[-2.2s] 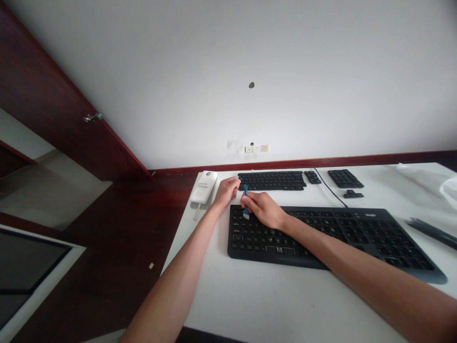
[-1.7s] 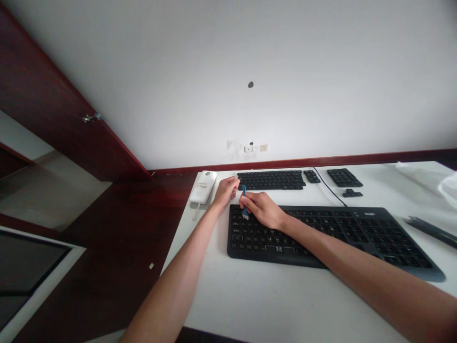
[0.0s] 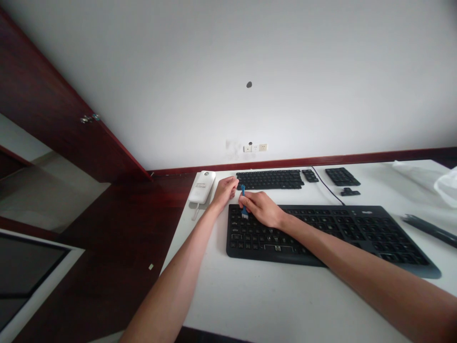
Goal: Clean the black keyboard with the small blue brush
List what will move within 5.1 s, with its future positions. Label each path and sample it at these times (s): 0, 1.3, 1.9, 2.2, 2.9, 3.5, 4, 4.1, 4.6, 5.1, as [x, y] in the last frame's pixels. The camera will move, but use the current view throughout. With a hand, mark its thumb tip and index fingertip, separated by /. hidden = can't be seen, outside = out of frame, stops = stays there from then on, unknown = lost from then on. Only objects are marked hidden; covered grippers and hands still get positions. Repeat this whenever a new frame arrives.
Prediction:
small blue brush: [244, 202] [247, 199] [253, 209] [251, 215] [255, 211] [254, 218] [254, 220] [251, 216] [254, 213] [254, 218]
right hand: [240, 195]/[243, 208] [241, 195]/[244, 208] [255, 202]/[249, 211] [253, 210]/[247, 221] [255, 208]/[249, 220] [255, 211]/[250, 225] [253, 214]/[247, 224] [253, 214]/[246, 223] [255, 209]/[250, 223] [255, 211]/[253, 227]

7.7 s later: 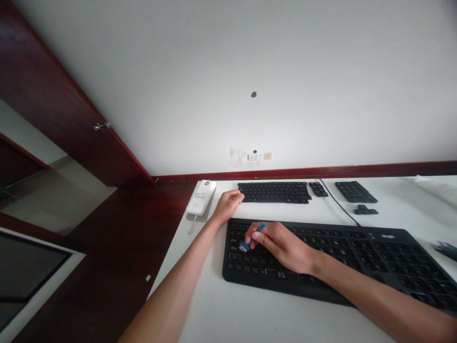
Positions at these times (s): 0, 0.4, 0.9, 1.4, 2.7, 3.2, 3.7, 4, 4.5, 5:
right hand: [254, 229]/[249, 244] [254, 229]/[249, 243] [254, 228]/[251, 244] [254, 232]/[249, 247] [254, 232]/[250, 248] [253, 230]/[250, 245] [254, 230]/[251, 245] [254, 231]/[249, 245] [253, 236]/[245, 237] [249, 246]/[243, 246]

